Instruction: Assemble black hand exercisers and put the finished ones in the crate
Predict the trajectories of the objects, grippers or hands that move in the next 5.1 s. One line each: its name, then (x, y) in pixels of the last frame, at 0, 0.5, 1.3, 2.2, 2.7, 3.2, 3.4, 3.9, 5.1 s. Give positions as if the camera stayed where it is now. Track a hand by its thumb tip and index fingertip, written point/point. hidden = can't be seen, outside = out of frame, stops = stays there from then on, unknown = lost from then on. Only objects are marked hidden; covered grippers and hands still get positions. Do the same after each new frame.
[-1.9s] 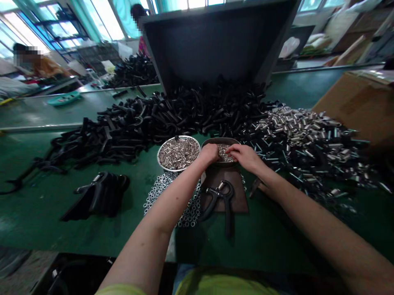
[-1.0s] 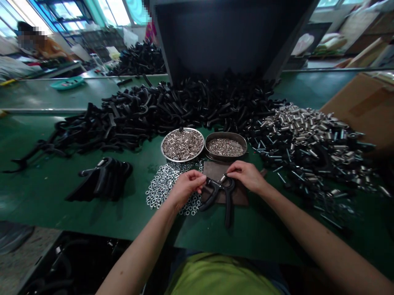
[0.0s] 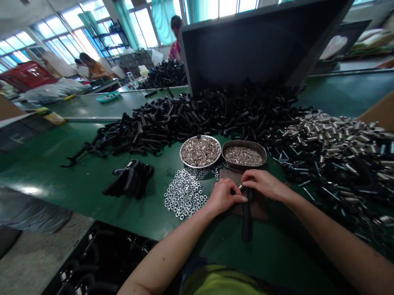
black hand exerciser: (243, 201) (243, 199) (240, 204) (239, 204) (202, 187) (125, 173) (126, 173) (126, 172) (220, 215)
wooden-handled hammer: hidden hidden (271, 200) (281, 216) (287, 204) (290, 199) hidden hidden (306, 209)
left hand: (247, 200)/(241, 197) (246, 200)/(241, 196) (230, 210)/(241, 196) (230, 209)/(231, 206) (196, 187)/(193, 188) (118, 169)/(120, 179) (114, 166)/(127, 177) (118, 165)/(134, 176) (209, 216)/(211, 212)
right hand: (244, 182)/(243, 184) (267, 180)/(267, 181) (280, 209)/(265, 189) (285, 225)/(267, 202) unknown

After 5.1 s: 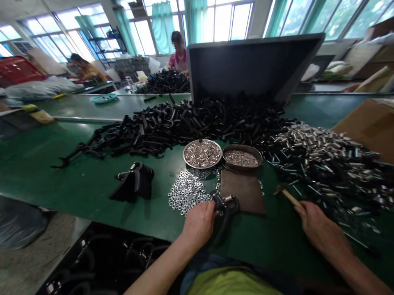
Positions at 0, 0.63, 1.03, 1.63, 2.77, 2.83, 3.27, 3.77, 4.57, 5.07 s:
black hand exerciser: (223, 211) (216, 204) (126, 176) (128, 175) (111, 215) (98, 229) (91, 274) (106, 260) hidden hidden
wooden-handled hammer: (297, 204) (302, 206) (306, 208) stops
stack of black hand exercisers: (135, 183) (135, 183) (135, 183) (132, 182) (113, 204) (103, 217) (106, 275) (118, 262) hidden hidden
left hand: (214, 212)/(215, 209) (205, 203)/(205, 200) (122, 176)/(121, 177) (121, 166)/(132, 180) unknown

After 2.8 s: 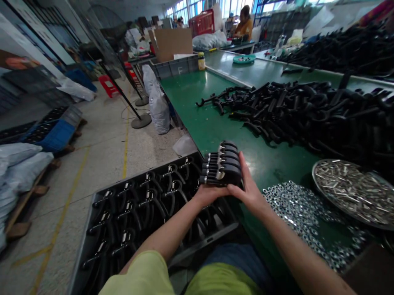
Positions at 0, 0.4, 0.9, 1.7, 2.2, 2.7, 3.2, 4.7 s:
black hand exerciser: (222, 175) (196, 191) (198, 187) hidden hidden hidden hidden hidden
stack of black hand exercisers: (222, 167) (197, 198) (199, 195) hidden hidden hidden hidden hidden
black exerciser handle with socket: hidden hidden hidden hidden hidden outside outside (354, 247)
left hand: (228, 191)/(223, 175) (200, 186)/(206, 192) (203, 180)/(210, 188) unknown
right hand: (226, 183)/(239, 153) (209, 197)/(209, 186) (210, 201)/(211, 190) unknown

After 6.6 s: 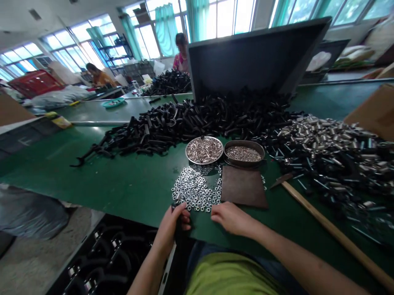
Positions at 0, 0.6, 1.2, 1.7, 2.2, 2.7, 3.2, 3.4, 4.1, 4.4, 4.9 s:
black exerciser handle with socket: (179, 217) (193, 207) (234, 206) (260, 201) (263, 196) (242, 199) (243, 199) (241, 199) (239, 197) (235, 193) (239, 194)
silver coil spring: (224, 194) (197, 188) (240, 189) (268, 185) (251, 182) (236, 180) (239, 181) (236, 181) (235, 180) (236, 176) (245, 185)
left hand: (187, 202)/(186, 211) (193, 189)/(200, 198) (234, 188)/(238, 202) (258, 182)/(268, 201) (270, 191)/(266, 202) (238, 179)/(241, 189) (243, 188)/(243, 193) (240, 188)/(241, 192) (238, 188)/(238, 193) (249, 199)/(228, 187) (245, 203)/(238, 188)
right hand: (213, 215)/(215, 221) (261, 190)/(257, 191) (352, 212)/(343, 212) (296, 190)/(294, 193) (275, 188)/(270, 190) (305, 185)/(299, 182) (256, 193)/(249, 195) (255, 192)/(249, 186) (250, 193)/(246, 191) (247, 184)/(243, 193) (214, 154)/(212, 156)

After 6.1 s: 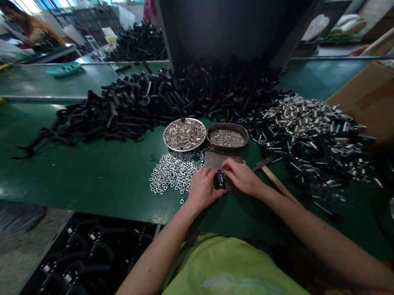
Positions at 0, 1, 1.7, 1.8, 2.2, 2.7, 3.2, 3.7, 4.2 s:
wooden-handled hammer: (284, 190) (284, 190) (284, 190) (284, 190) (284, 190) (284, 190) (284, 190) (282, 185) (257, 184)
black exerciser handle with socket: (219, 181) (220, 182) (216, 183) (216, 183) (218, 179) (219, 178) (221, 172) (224, 179) (222, 181)
silver coil spring: hidden (228, 171) (219, 163) (220, 163) (222, 159) (224, 158) (231, 163) (234, 172) hidden
left hand: (224, 191)/(219, 176) (225, 191)/(222, 170) (207, 166)/(217, 170) (208, 167)/(218, 171) (213, 164)/(219, 171) (215, 161)/(220, 168) (231, 179)/(228, 166) (228, 190)/(223, 173) (228, 190)/(222, 173)
right hand: (227, 170)/(221, 169) (219, 143)/(218, 143) (226, 174)/(229, 173) (225, 174)/(227, 174) (226, 172)/(228, 171) (229, 169)/(229, 170) (231, 170)/(228, 172) (275, 184)/(278, 177) (255, 187)/(244, 175)

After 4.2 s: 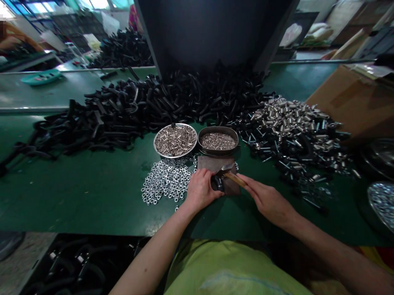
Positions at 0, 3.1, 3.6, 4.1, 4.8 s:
wooden-handled hammer: (247, 187) hidden (272, 187) stops
black exerciser handle with socket: (216, 184) hidden (220, 187) (221, 196) (224, 196)
silver coil spring: hidden hidden (211, 175) (217, 183) (221, 177)
black hooked exerciser handle: hidden hidden (200, 179) (207, 190) (213, 182)

